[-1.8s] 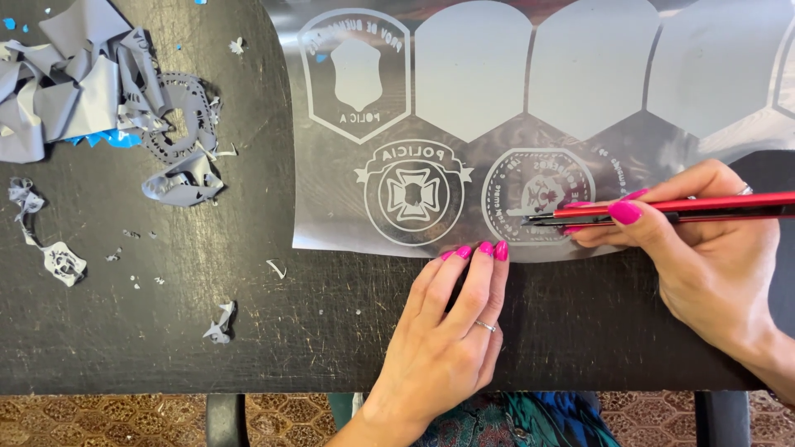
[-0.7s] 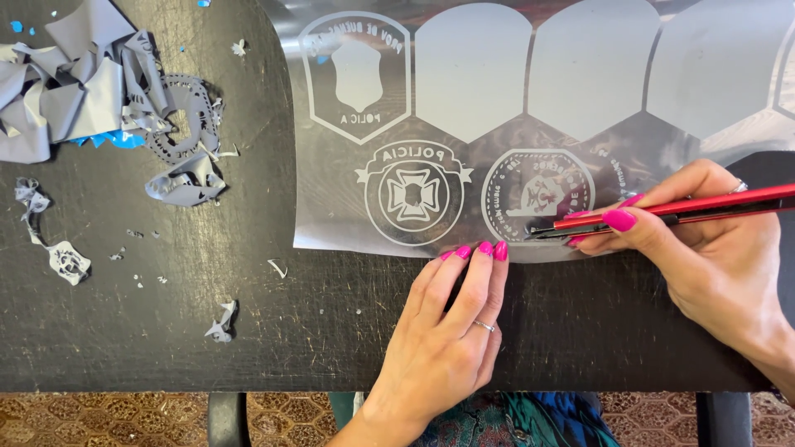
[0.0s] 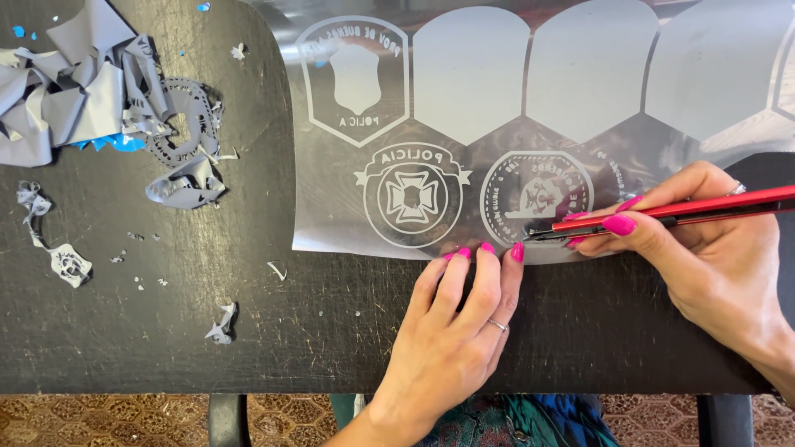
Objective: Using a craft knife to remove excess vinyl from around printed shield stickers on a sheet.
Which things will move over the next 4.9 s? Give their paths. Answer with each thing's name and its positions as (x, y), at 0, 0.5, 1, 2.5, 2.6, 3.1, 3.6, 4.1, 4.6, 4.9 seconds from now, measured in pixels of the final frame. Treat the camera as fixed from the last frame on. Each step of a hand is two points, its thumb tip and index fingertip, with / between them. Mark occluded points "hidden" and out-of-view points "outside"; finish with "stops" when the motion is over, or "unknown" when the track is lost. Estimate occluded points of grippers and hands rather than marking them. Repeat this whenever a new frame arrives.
red craft knife: (668, 216) (675, 214) (677, 214) (704, 197) (704, 210) (682, 215) (677, 215) stops
clear vinyl sheet with shield stickers: (559, 127) (564, 125) (565, 125) (574, 128) (575, 129) (570, 123) stops
left hand: (502, 303)/(517, 252) (505, 303)/(517, 251) (504, 302)/(518, 251) (523, 270)/(526, 247) (528, 282)/(522, 250) (502, 307)/(515, 245) (498, 321)/(509, 261) (497, 321)/(509, 261) (506, 308)/(516, 252) (506, 296)/(514, 237)
right hand: (610, 213)/(640, 218) (613, 212)/(635, 218) (614, 214)/(635, 220) (667, 192)/(676, 192) (649, 203)/(667, 203) (627, 202)/(655, 210) (627, 202)/(646, 215) (626, 206)/(647, 216) (623, 205)/(637, 219) (628, 205)/(632, 223)

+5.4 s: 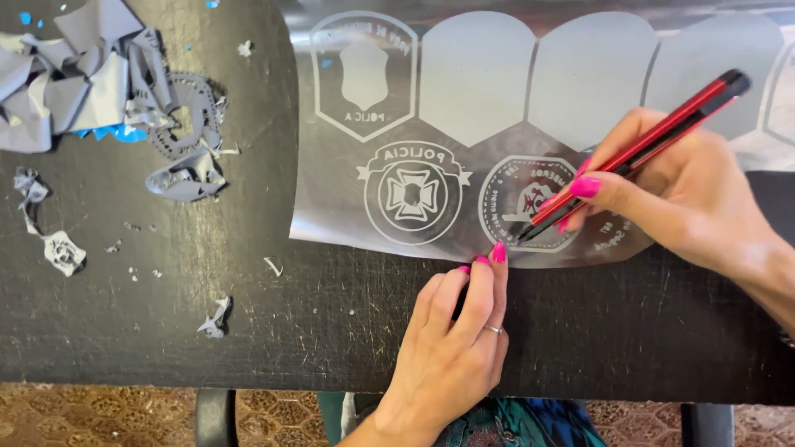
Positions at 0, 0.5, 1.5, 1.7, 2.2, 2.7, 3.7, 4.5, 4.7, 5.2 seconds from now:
red craft knife: (636, 155) (636, 148) (637, 151) (641, 151) (740, 119) outside (753, 132) stops
clear vinyl sheet with shield stickers: (562, 134) (558, 134) (571, 133) (569, 134) (586, 146) (589, 138) (596, 138) (591, 132) stops
left hand: (489, 315)/(502, 260) (491, 314)/(503, 257) (526, 301)/(518, 241) (536, 302)/(520, 270) (543, 291)/(536, 251) (530, 324)/(522, 286) (508, 309)/(517, 228) (507, 188)/(546, 158) (496, 188)/(549, 161) (507, 189)/(554, 161)
right hand: (586, 184)/(587, 185) (575, 175)/(591, 179) (579, 176)/(594, 180) (586, 171)/(598, 175) (739, 101)/(735, 123) outside (687, 125)/(697, 125) (677, 126)/(682, 132) (674, 127)/(677, 134) (671, 127)/(678, 133)

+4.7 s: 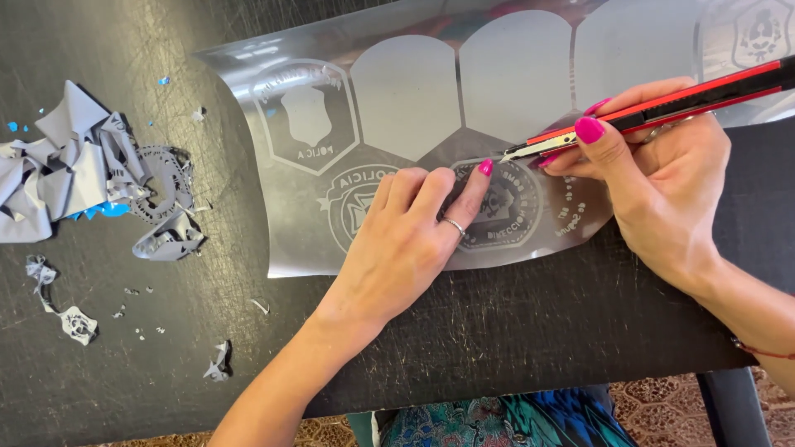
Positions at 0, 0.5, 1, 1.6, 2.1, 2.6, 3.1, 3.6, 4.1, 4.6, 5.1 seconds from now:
red craft knife: (650, 114) (650, 114) (643, 116) (641, 119) (648, 115) (668, 98) (683, 93) (784, 53) (720, 102) (687, 113) (687, 113)
left hand: (440, 201)/(480, 168) (449, 201)/(483, 168) (458, 202)/(476, 172) (460, 197)/(482, 163) (459, 197)/(484, 168) (464, 193)/(487, 158) (479, 200)/(474, 198) (475, 202)/(464, 215) (480, 206)/(463, 230) (475, 219)/(488, 177) (336, 256)/(328, 217)
right hand: (579, 119)/(590, 122) (578, 119)/(591, 121) (573, 122)/(573, 150) (571, 125)/(573, 159) (575, 123)/(572, 167) (614, 100)/(617, 102) (645, 88)/(639, 96) outside/(782, 47) (665, 103)/(673, 96) (624, 118)/(631, 120) (632, 116)/(631, 134)

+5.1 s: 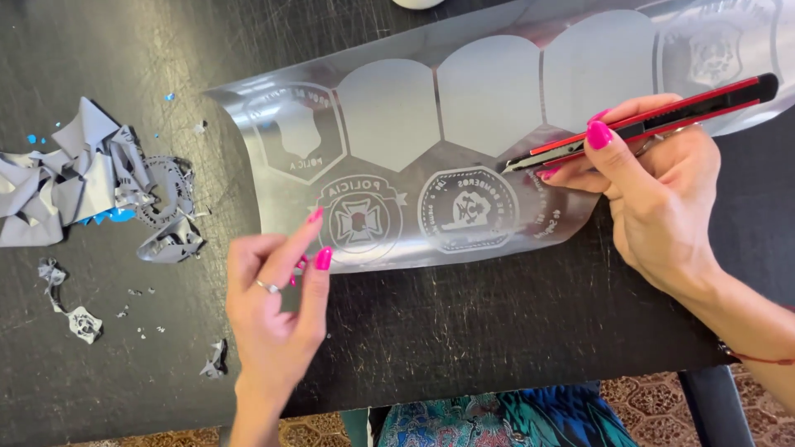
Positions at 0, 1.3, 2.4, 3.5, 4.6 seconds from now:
red craft knife: (641, 127) (566, 108) (549, 122) (555, 127) (642, 129)
left hand: (325, 258)/(317, 221) (345, 264)/(305, 232) (347, 261)/(304, 233) (422, 229)/(428, 198) (420, 233)/(424, 206)
right hand: (592, 129)/(594, 146) (519, 128)/(524, 119) (507, 134)/(521, 174) (505, 142)/(520, 192) (652, 121)/(639, 132)

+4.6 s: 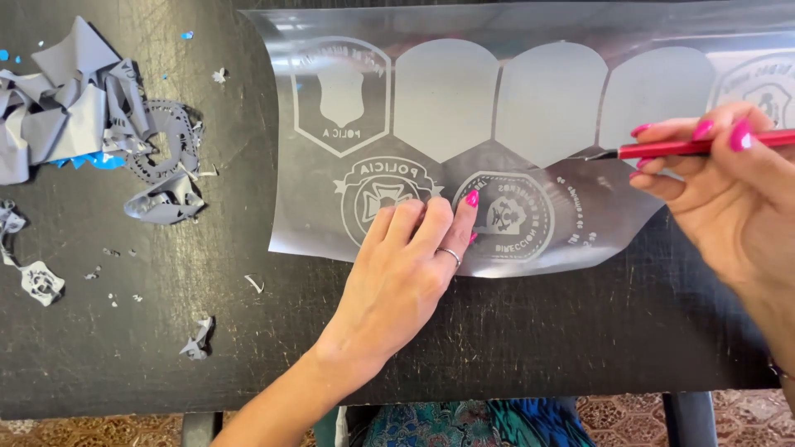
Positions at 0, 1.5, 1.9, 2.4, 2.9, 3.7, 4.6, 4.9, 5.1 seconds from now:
red craft knife: (702, 147) (692, 175) (692, 175) (691, 176) (700, 179) (696, 180) (699, 181) (736, 166) (763, 161)
clear vinyl sheet with shield stickers: (532, 149) (547, 148) (546, 149) (547, 149) (557, 148) (551, 145) (555, 147) (547, 156) (546, 155)
left hand: (455, 224)/(468, 196) (442, 226)/(473, 194) (442, 228)/(471, 194) (445, 227)/(471, 192) (474, 222)/(500, 194) (510, 213)/(521, 185) (528, 222)/(527, 207) (518, 254)/(507, 251) (518, 254)/(500, 259)
right hand: (713, 140)/(699, 149) (652, 184)/(644, 183) (656, 181)/(647, 183) (651, 185)/(643, 184) (660, 184)/(649, 183) (653, 186)/(644, 183) (652, 188)/(640, 184) (702, 173)/(690, 170) (733, 162)/(723, 156)

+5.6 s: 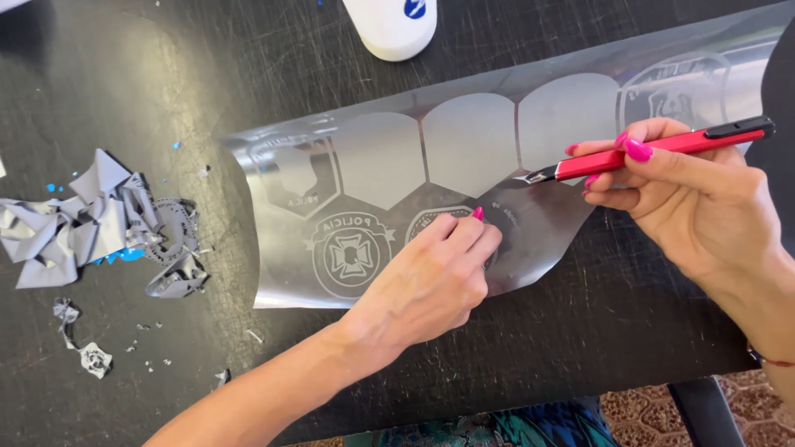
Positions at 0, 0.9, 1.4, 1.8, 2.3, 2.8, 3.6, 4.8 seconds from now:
red craft knife: (651, 151) (632, 158) (619, 168) (599, 175) (602, 172) (710, 130) (712, 108) (653, 135)
clear vinyl sheet with shield stickers: (472, 184) (420, 156) (428, 155) (415, 154) (425, 146) (435, 171) (408, 272) (386, 231)
left hand: (464, 269)/(450, 285) (366, 333)/(369, 300) (397, 308)/(406, 294) (407, 292)/(402, 283) (402, 283)/(421, 232) (393, 315)/(418, 262) (511, 361)/(523, 342) (570, 245)/(566, 183)
right hand: (635, 157)/(624, 152) (623, 163)/(605, 155) (612, 167)/(603, 158) (586, 175)/(577, 173) (582, 182)/(573, 181) (730, 97)/(702, 97) (639, 132)/(648, 117) (600, 152)/(586, 172)

